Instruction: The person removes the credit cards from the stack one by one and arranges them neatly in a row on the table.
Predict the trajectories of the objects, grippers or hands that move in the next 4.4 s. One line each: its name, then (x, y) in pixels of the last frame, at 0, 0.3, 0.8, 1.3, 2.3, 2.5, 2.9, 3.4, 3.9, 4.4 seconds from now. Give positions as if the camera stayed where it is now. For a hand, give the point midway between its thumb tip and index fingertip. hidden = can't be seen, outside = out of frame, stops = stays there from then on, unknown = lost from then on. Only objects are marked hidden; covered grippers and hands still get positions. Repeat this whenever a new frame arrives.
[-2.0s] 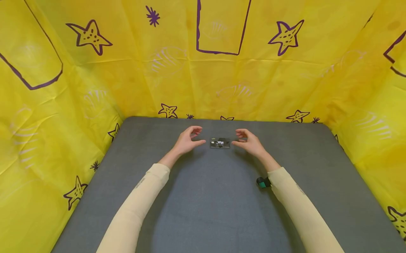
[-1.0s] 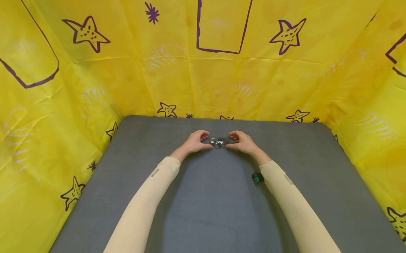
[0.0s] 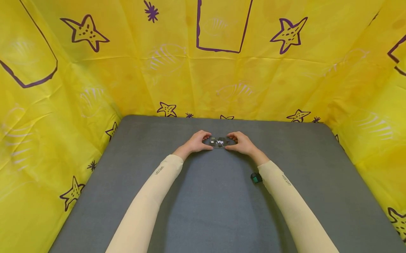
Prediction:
black VIP card: (219, 142) (219, 142) (219, 142) (219, 141) (213, 141) (211, 143) (207, 145) (199, 149) (191, 154) (183, 158)
left hand: (210, 142) (210, 142) (210, 142) (210, 142) (204, 142) (202, 143) (198, 145) (190, 150) (180, 155) (172, 159)
right hand: (224, 142) (224, 143) (224, 143) (224, 143) (219, 143) (216, 144) (212, 146) (205, 151) (196, 155) (187, 160)

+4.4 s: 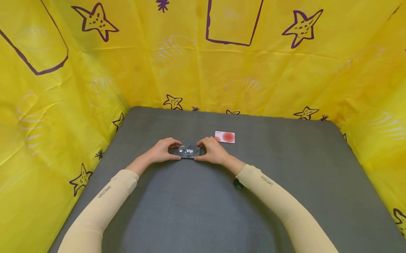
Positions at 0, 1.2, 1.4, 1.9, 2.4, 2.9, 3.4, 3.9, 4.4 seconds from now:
black VIP card: (188, 151) (180, 151) (180, 151) (180, 151) (181, 151) (181, 151) stops
left hand: (178, 152) (170, 152) (170, 151) (169, 152) (170, 152) (171, 151) (177, 147) (187, 141) (196, 138)
right hand: (193, 154) (184, 154) (184, 154) (184, 154) (184, 154) (186, 153) (192, 149) (203, 144) (215, 139)

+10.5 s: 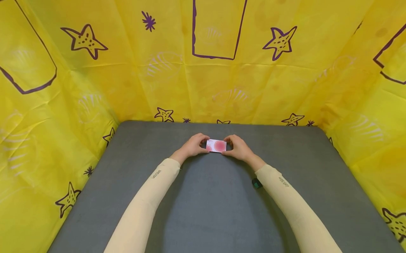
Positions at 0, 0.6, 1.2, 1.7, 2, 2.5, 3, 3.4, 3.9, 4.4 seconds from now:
white and red card: (216, 145) (214, 147) (209, 151) (207, 155) (204, 158) (200, 162) stops
left hand: (207, 146) (205, 147) (200, 152) (197, 156) (194, 160) (191, 164) stops
right hand: (221, 148) (219, 149) (214, 153) (212, 157) (209, 160) (206, 164) stops

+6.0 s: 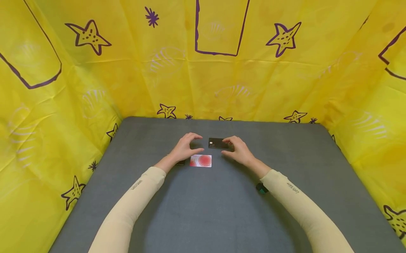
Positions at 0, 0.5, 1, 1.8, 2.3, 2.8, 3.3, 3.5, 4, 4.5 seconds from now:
left hand: (200, 145) (206, 143) (208, 142) stops

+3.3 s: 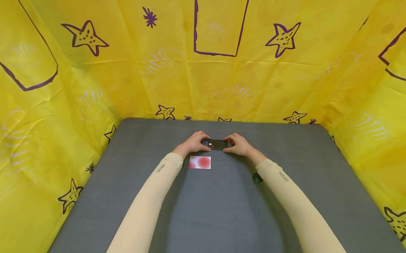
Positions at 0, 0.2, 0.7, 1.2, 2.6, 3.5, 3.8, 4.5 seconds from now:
plain black chip card: (218, 144) (218, 144) (218, 144) (218, 144) (224, 146) (226, 154) (226, 158) (225, 162)
left hand: (208, 145) (208, 145) (209, 144) (209, 144) (214, 147) (216, 155) (216, 159) (215, 163)
right hand: (222, 146) (222, 146) (222, 145) (223, 145) (229, 148) (231, 156) (231, 159) (230, 163)

